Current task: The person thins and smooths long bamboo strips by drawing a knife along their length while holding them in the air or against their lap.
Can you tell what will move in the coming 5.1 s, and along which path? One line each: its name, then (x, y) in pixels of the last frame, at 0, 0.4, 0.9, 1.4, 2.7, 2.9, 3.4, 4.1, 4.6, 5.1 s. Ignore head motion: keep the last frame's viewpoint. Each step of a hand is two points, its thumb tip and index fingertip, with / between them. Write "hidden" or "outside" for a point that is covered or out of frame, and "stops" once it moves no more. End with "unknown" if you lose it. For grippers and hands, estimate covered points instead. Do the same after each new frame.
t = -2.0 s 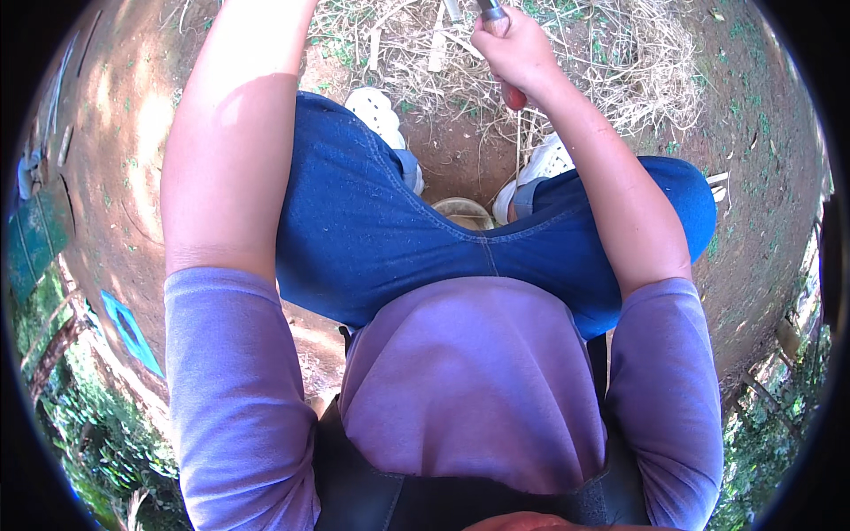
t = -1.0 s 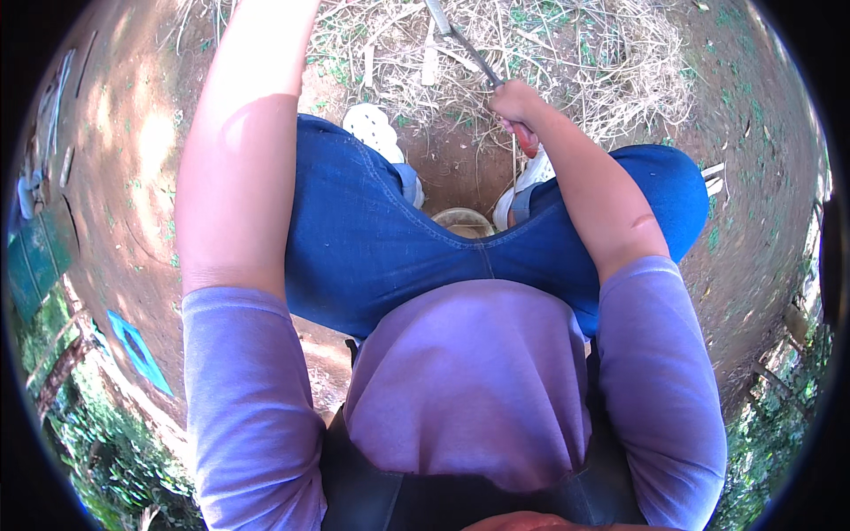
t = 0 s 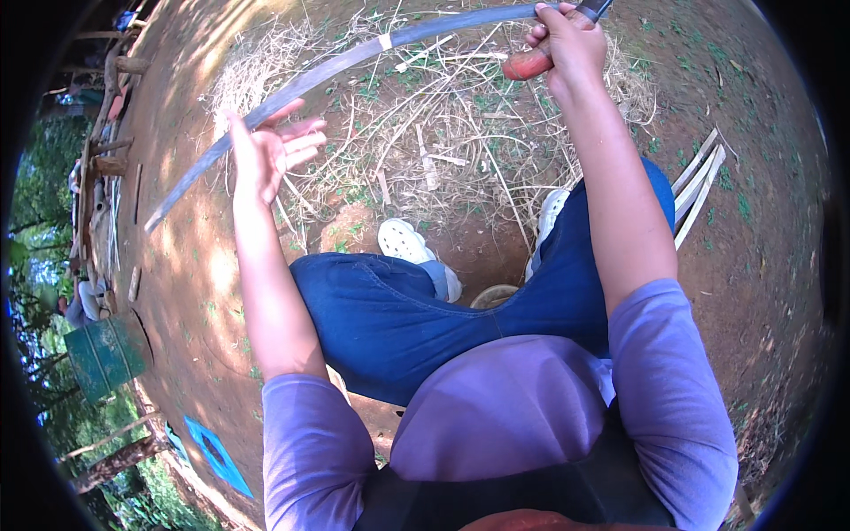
machete knife with reddish wooden handle: (594, 8) (589, 16) outside (441, 23) (553, 0) (636, 18) (439, 36) (460, 30) (496, 2) (447, 37)
long bamboo strip: (345, 60) (437, 121) (377, 77) (381, 57) (403, 79) (365, 104) (380, 55) (383, 68) (353, 82) (378, 74)
left hand: (237, 115)/(304, 119) (437, 129)/(424, 97) (384, 74)/(372, 74) (384, 62)/(382, 67) (408, 82)/(399, 91) (367, 105)/(362, 113) (385, 57)/(382, 68) (391, 74)/(386, 88) (362, 82)/(359, 98) (384, 78)/(377, 97)
right hand: (543, 8)/(552, 10) (550, 21)/(561, 20) (508, 26)/(517, 22) (502, 63)/(519, 61) (568, 46)/(577, 50) (621, 53)/(622, 64) (493, 73)/(500, 70) (518, 50)/(526, 49) (516, 51)/(527, 57) (498, 68)/(504, 65)

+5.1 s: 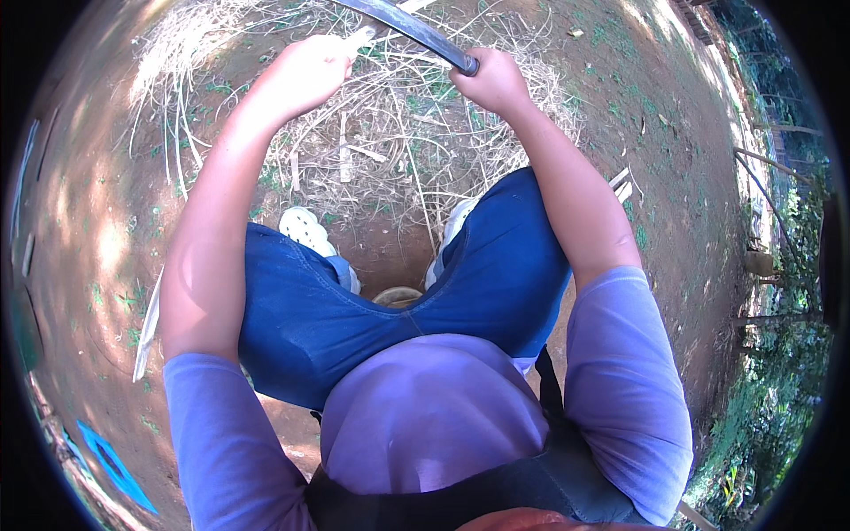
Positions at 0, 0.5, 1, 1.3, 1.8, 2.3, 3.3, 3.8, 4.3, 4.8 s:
machete knife with reddish wooden handle: (418, 32) (563, 37) (550, 15) (530, 7) (406, 23) (526, 7) (623, 59) (401, 24) (437, 43) (535, 6)
long bamboo strip: (348, 46) (310, 93) (305, 19) (302, 15) (333, 18) (328, 35) (309, 39) (330, 15) (345, 38) (315, 27)
left hand: (354, 52)/(336, 70) (319, 95)/(307, 106) (308, 28)/(294, 28) (301, 30)/(286, 16) (330, 31)/(316, 24) (330, 47)/(321, 36) (313, 52)/(308, 46) (338, 22)/(328, 13) (357, 39)/(349, 28) (326, 42)/(316, 43)
right hand: (457, 74)/(461, 73) (544, 74)/(545, 83) (529, 52)/(533, 64) (512, 50)/(516, 61) (442, 68)/(449, 66) (506, 50)/(511, 62) (579, 63)/(574, 74) (438, 71)/(446, 69) (477, 72)/(486, 68) (529, 48)/(530, 55)

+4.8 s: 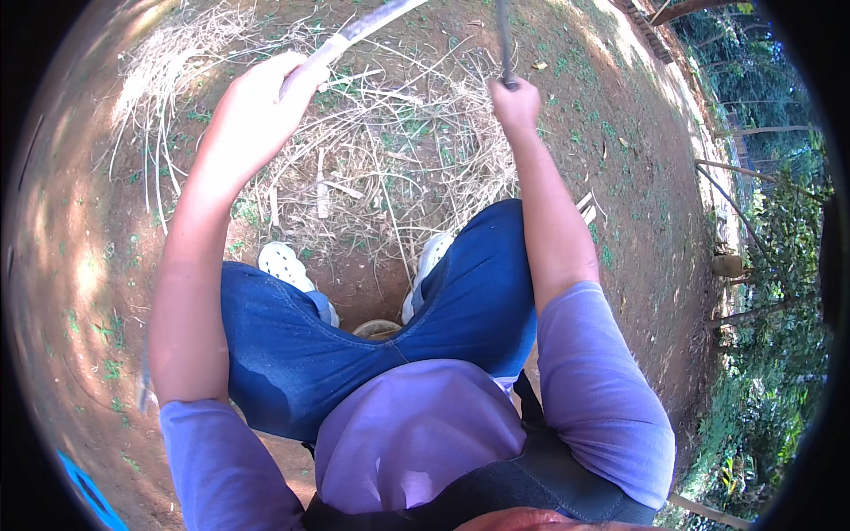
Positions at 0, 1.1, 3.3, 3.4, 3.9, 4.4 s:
machete knife with reddish wooden handle: (505, 45) (555, 80) (564, 91) (527, 64) (518, 74) (447, 64)
long bamboo strip: (311, 66) (328, 105) (290, 107) (296, 92) (310, 111) (306, 88)
left hand: (322, 82)/(310, 81) (319, 112)/(312, 119) (287, 106)/(284, 127) (294, 93)/(291, 112) (304, 114)/(294, 130) (303, 93)/(309, 94)
right hand: (498, 85)/(499, 92) (528, 101)/(526, 110) (535, 112)/(535, 120) (507, 101)/(509, 107) (509, 107)/(510, 115) (459, 107)/(462, 109)

